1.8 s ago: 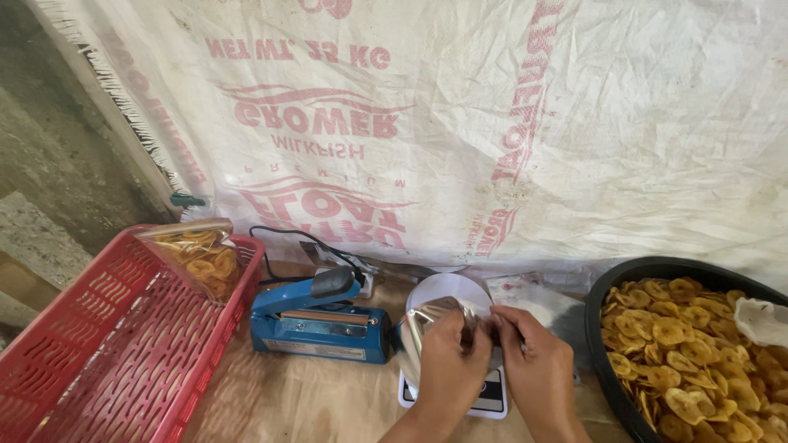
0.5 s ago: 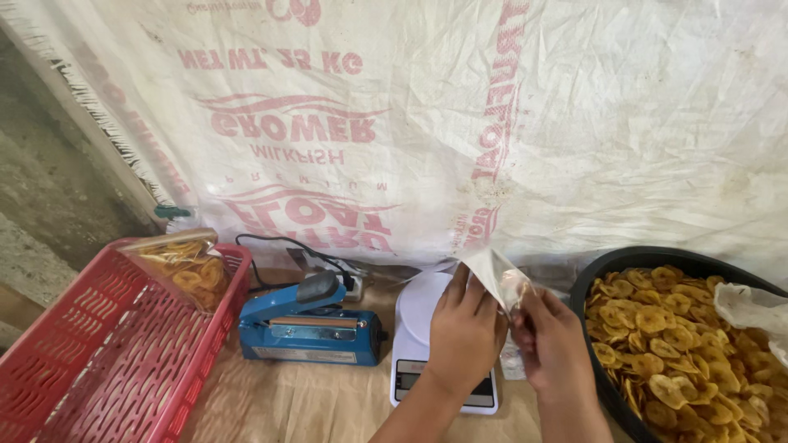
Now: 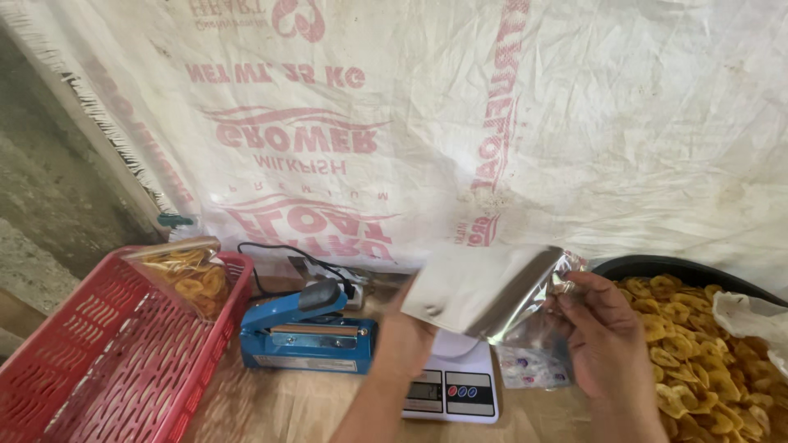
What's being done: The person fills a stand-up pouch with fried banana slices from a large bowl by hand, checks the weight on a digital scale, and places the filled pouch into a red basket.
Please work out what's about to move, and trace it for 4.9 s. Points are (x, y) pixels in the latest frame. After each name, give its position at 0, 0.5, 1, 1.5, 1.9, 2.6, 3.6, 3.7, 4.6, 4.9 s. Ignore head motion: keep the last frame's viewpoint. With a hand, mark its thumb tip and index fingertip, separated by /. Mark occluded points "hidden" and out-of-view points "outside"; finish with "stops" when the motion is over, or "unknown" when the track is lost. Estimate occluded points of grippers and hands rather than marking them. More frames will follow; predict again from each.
silver stand-up pouch: (490, 293) (469, 318) (460, 316) (476, 317) (461, 305) (473, 306) (476, 326) (439, 330) (442, 323) (437, 322)
left hand: (427, 286)/(437, 262) (454, 316)/(438, 334) (479, 340)/(452, 356) (465, 328)/(443, 315) (457, 317)/(449, 324) (399, 305)/(401, 316) (486, 368)/(442, 295) (509, 388)/(497, 309) (481, 344)/(467, 269) (477, 352)/(469, 282)
right hand: (568, 299)/(566, 279) (489, 352)/(496, 317) (465, 383)/(474, 333) (497, 338)/(500, 320) (476, 340)/(482, 322) (539, 311)/(558, 274) (519, 334)/(517, 331) (500, 338)/(494, 324) (676, 327)/(678, 319) (683, 338)/(701, 333)

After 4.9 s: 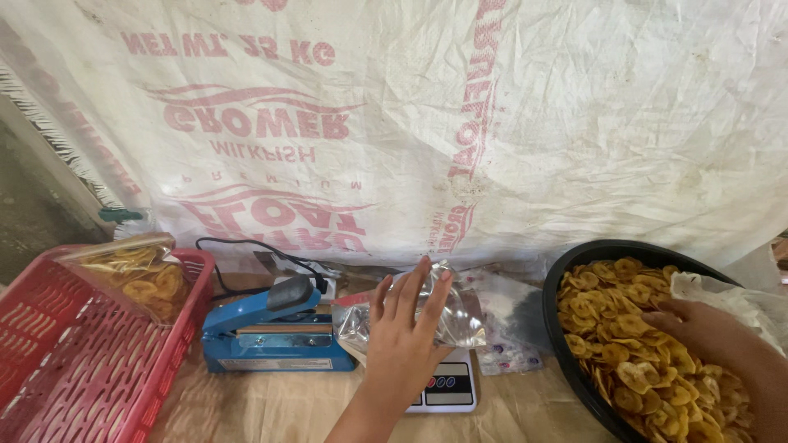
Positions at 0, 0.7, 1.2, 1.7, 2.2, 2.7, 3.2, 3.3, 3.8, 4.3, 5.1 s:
silver stand-up pouch: (416, 317) (416, 324) (416, 331) (424, 327) (422, 276) (436, 315) (446, 374) (440, 365) (408, 313) (416, 329) (418, 334)
handful of fried banana slices: hidden (637, 294) (629, 287) (486, 317) (461, 330) (434, 344) (436, 422) (430, 410) (401, 355) (411, 370) (412, 375)
handful of fried banana slices: hidden hidden hidden hidden hidden hidden hidden hidden hidden (647, 302) (630, 292)
left hand: (456, 344)/(448, 275) (456, 355)/(449, 288) (462, 361)/(450, 287) (471, 352)/(438, 284) (450, 281)/(402, 228) (380, 282)/(436, 238) (389, 348)/(495, 309) (399, 346)/(487, 302) (373, 285)/(436, 258) (380, 299)/(452, 270) (381, 303)/(450, 278)
right hand: (643, 314)/(658, 308) (644, 298)/(643, 280) (636, 292)/(634, 276) (489, 308)/(473, 278) (445, 287)/(443, 260) (494, 304)/(478, 289) (471, 336)/(459, 327) (475, 324)/(457, 307) (606, 366)/(591, 298) (637, 311)/(643, 294) (634, 284)/(633, 276)

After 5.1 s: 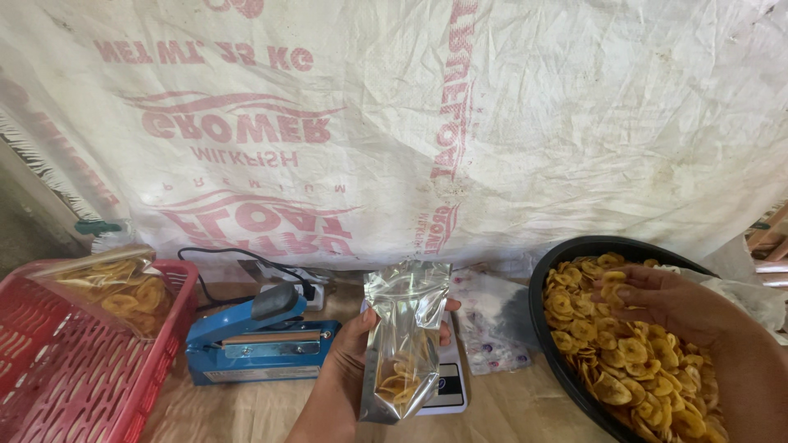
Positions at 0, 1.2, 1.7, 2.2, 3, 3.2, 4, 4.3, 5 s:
silver stand-up pouch: (405, 341) (416, 364) (416, 365) (407, 341) (407, 347) (402, 341) (406, 344) stops
handful of fried banana slices: (400, 383) (404, 404) (399, 405) hidden hidden hidden hidden hidden hidden
handful of fried banana slices: (613, 290) (425, 283) (430, 299) hidden hidden hidden hidden hidden hidden
left hand: (367, 312)/(436, 284) (385, 336)/(462, 307) (383, 341)/(458, 298) (368, 314)/(443, 290) (369, 312)/(442, 303) (364, 307)/(437, 300) (373, 310)/(442, 300) (370, 310)/(448, 304) (372, 307)/(452, 306)
right hand: (616, 283)/(616, 275) (432, 295)/(418, 276) (438, 311)/(421, 290) (576, 257)/(590, 251) (575, 355)/(563, 305) (618, 344)/(608, 318) (580, 311)/(588, 309) (619, 357)/(619, 341) (627, 350)/(625, 334)

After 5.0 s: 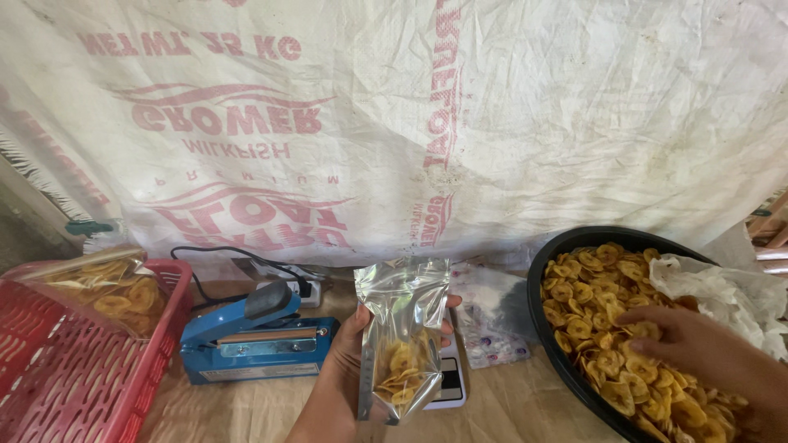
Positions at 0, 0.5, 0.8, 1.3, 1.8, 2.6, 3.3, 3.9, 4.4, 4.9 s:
silver stand-up pouch: (401, 340) (405, 337) (402, 337) (404, 342) (408, 349) (413, 365) (407, 364) (426, 278) (418, 260) (426, 352)
handful of fried banana slices: (643, 330) (640, 312) (649, 325) (661, 358) (605, 303) (454, 288) hidden hidden hidden hidden
left hand: (361, 300)/(444, 297) (369, 306)/(442, 292) (369, 314)/(431, 295) (366, 312)/(430, 299) (373, 324)/(443, 295) (383, 343)/(458, 302) (370, 332)/(453, 307) (440, 294)/(371, 231) (439, 263)/(357, 225) (398, 333)/(450, 282)
right hand: (623, 337)/(621, 321) (620, 321)/(627, 304) (628, 327)/(636, 325) (641, 367)/(648, 357) (604, 306)/(621, 301) (437, 304)/(428, 288) (407, 298)/(400, 283) (441, 257)/(447, 248) (407, 277)/(401, 264) (441, 320)/(425, 307)

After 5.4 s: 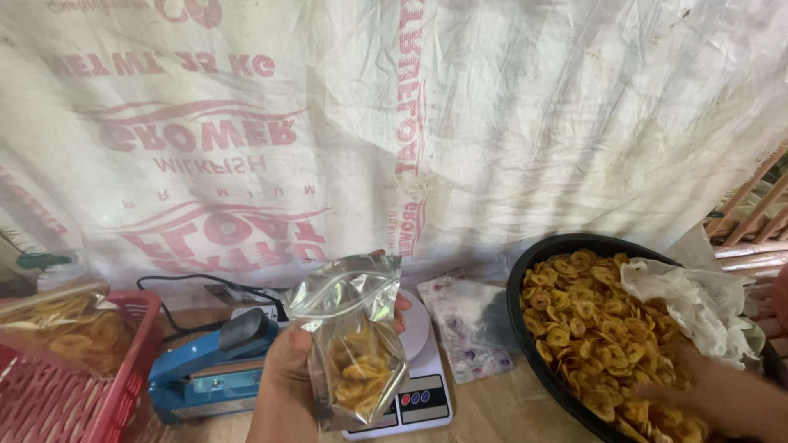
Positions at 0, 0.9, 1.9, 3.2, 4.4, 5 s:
silver stand-up pouch: (353, 341) (370, 318) (368, 334) (377, 343) (378, 339) (394, 352)
handful of fried banana slices: hidden hidden hidden hidden (604, 287) (438, 261)
left hand: (302, 332)/(381, 261) (323, 313)/(399, 259) (324, 334)/(398, 262) (333, 327)/(414, 280) (332, 317)/(411, 282) (360, 338)/(437, 300)
right hand: (632, 383)/(673, 351) (633, 299)/(628, 285) (610, 322)/(614, 311) (544, 231)/(545, 228) (603, 290)/(593, 271) (449, 275)/(430, 242)

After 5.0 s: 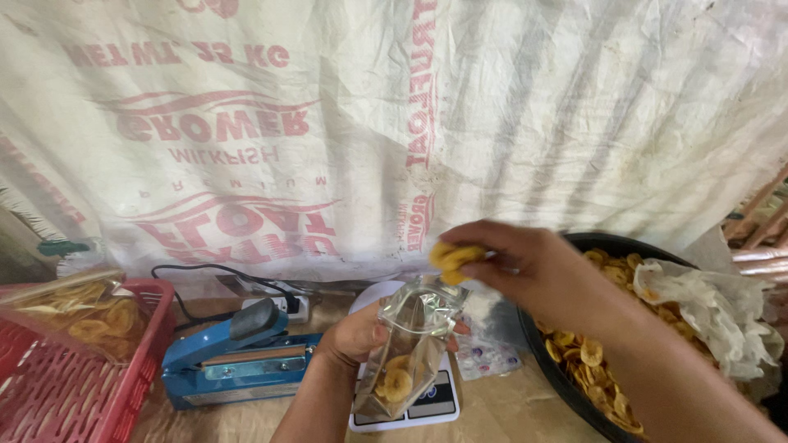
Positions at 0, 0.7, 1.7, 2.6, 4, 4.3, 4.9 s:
silver stand-up pouch: (409, 348) (380, 325) (385, 327) (381, 323) (381, 327) (404, 338) (419, 348)
left hand: (376, 333)/(451, 299) (311, 305)/(408, 260) (316, 302)/(408, 259) (311, 304)/(403, 258) (313, 303)/(407, 259) (353, 311)/(435, 280) (382, 323)/(458, 291)
right hand: (465, 274)/(446, 241) (597, 353)/(604, 290) (588, 372)/(577, 320) (625, 329)/(618, 315) (616, 324)/(618, 314) (606, 295)/(610, 288) (483, 261)/(468, 242)

